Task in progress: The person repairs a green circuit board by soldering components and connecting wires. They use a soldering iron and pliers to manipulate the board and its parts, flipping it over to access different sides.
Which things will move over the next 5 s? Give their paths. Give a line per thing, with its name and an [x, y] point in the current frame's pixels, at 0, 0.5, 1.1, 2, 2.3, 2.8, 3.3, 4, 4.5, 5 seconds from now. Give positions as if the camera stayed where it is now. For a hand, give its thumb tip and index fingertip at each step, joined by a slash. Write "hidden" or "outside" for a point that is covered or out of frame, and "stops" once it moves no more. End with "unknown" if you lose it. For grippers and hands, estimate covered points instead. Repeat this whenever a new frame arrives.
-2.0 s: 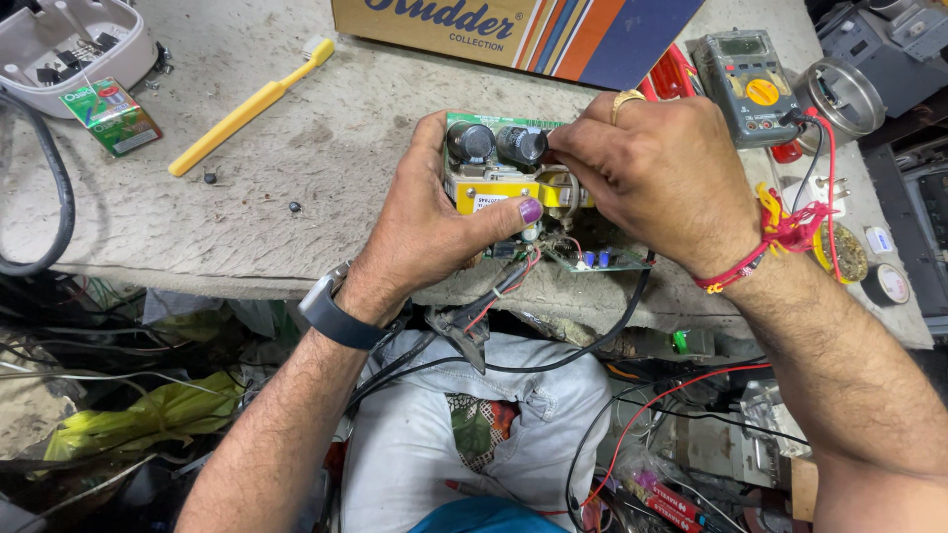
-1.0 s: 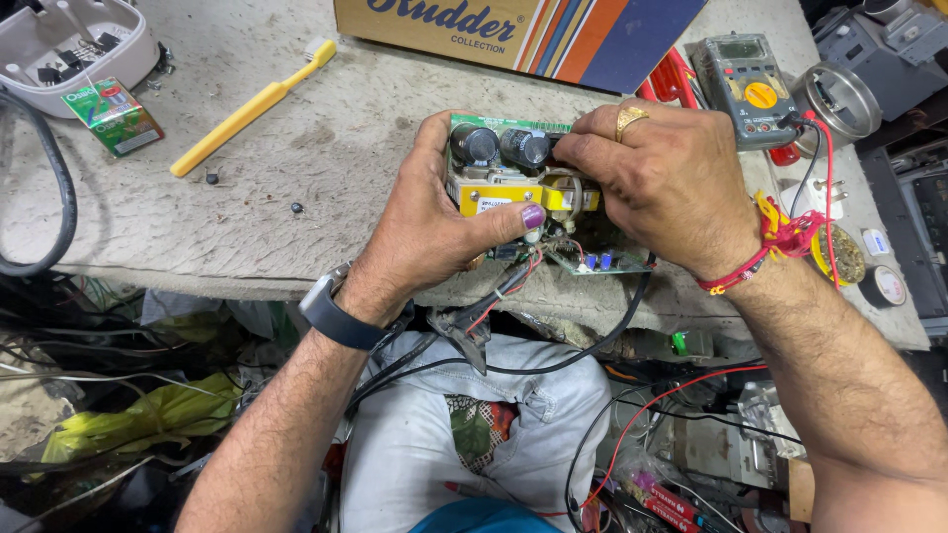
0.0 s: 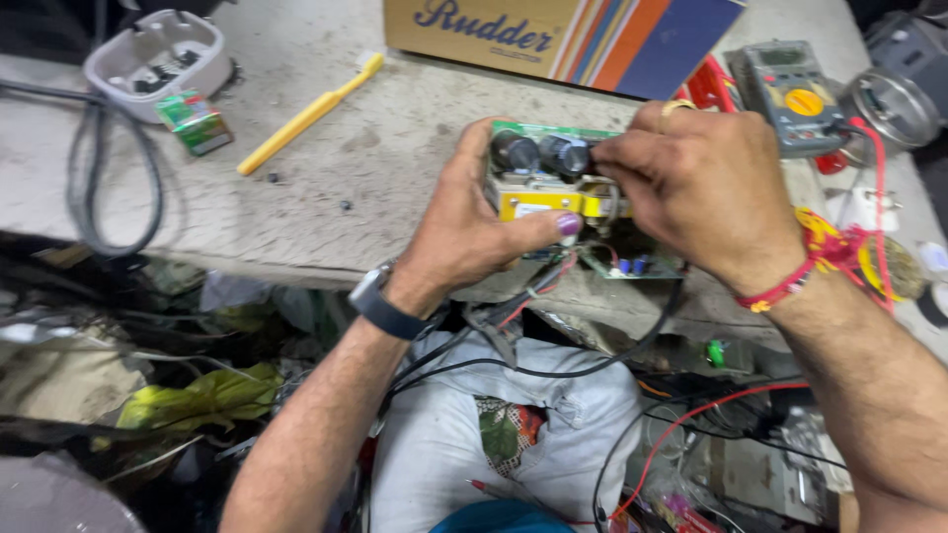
green circuit board: [584, 200] [590, 205] [612, 211] [622, 207] stops
left hand: [573, 221]/[538, 133] [572, 229]/[537, 136] [581, 242]/[551, 135] [585, 248]/[558, 135] stops
right hand: [606, 165]/[608, 157] [612, 173]/[615, 166] [665, 198]/[686, 187] [649, 215]/[660, 182] [627, 210]/[663, 188] [626, 193]/[661, 185] [624, 196]/[666, 191] [628, 210]/[660, 195] [637, 202]/[655, 190] [626, 210]/[655, 188]

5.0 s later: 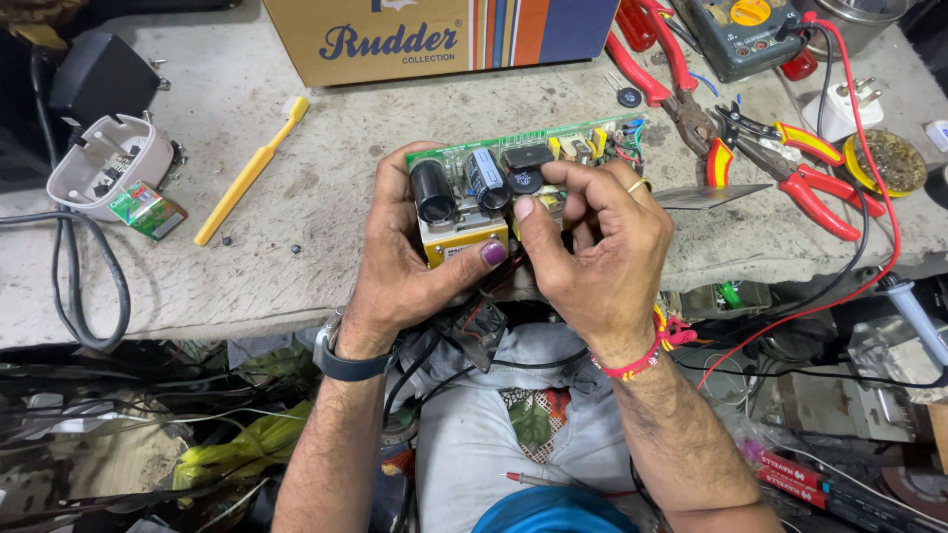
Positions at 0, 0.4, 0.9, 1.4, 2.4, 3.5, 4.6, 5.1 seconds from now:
green circuit board: [523, 195] [523, 200] [526, 197] [520, 193] [511, 227] [511, 214] stops
black disc thermistor: [524, 181] [525, 189] [530, 189] [521, 188] [503, 204] stops
black disc thermistor: [630, 98] [630, 98] [630, 98] [630, 98] [630, 98] [614, 100] [670, 172] [577, 212]
left hand: [495, 249]/[443, 150] [497, 251]/[444, 152] [498, 252]/[444, 152] [501, 239]/[430, 145] [496, 236]/[401, 178] [506, 222]/[417, 162] [521, 213]/[423, 153] [519, 215]/[421, 154]
right hand: [523, 203]/[546, 174] [521, 203]/[545, 171] [523, 204]/[547, 179] [537, 202]/[541, 176] [521, 257]/[505, 201] [618, 120]/[608, 92] [678, 182]/[696, 179] [591, 234]/[588, 232]

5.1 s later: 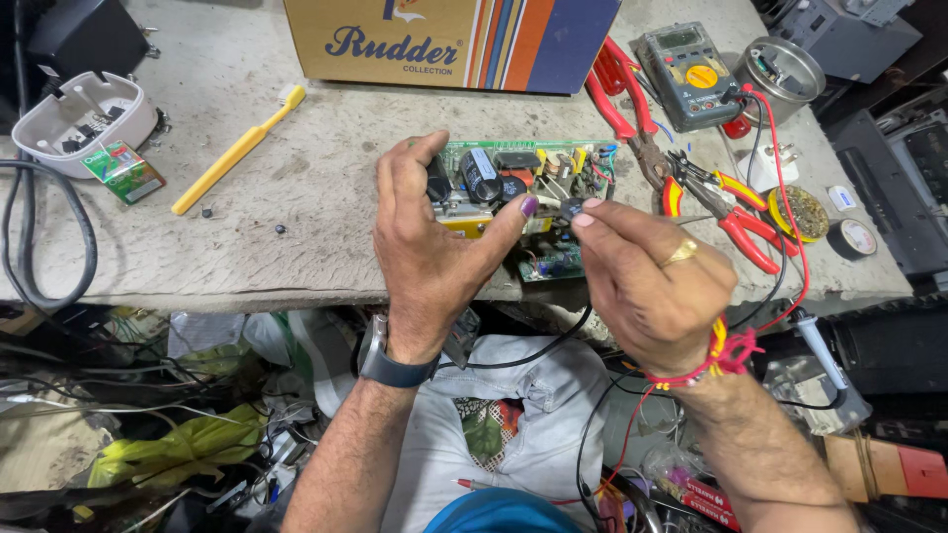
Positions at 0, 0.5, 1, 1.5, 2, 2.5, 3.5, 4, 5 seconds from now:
green circuit board: [521, 201] [506, 199] [508, 199] [510, 198] [514, 199] [523, 199] [506, 196] [474, 194] [494, 173]
black disc thermistor: [511, 188] [511, 188] [511, 188] [511, 188] [511, 188] [511, 188] [503, 174] [405, 178] [175, 186]
black disc thermistor: [572, 209] [540, 189] [543, 190] [542, 188] [558, 201] [761, 188] hidden hidden hidden
left hand: [521, 205]/[440, 136] [519, 207]/[433, 135] [520, 208]/[437, 136] [521, 207]/[437, 135] [519, 207]/[439, 135] [519, 209]/[441, 136] [457, 191]/[435, 138] [443, 182]/[415, 133] [437, 196]/[421, 138]
right hand: [586, 224]/[589, 218] [547, 211]/[545, 196] [548, 211]/[547, 196] [549, 208]/[545, 193] [572, 219]/[577, 211] [754, 193]/[766, 186] [495, 208]/[516, 167] [525, 183]/[519, 149] [258, 253]/[250, 226]

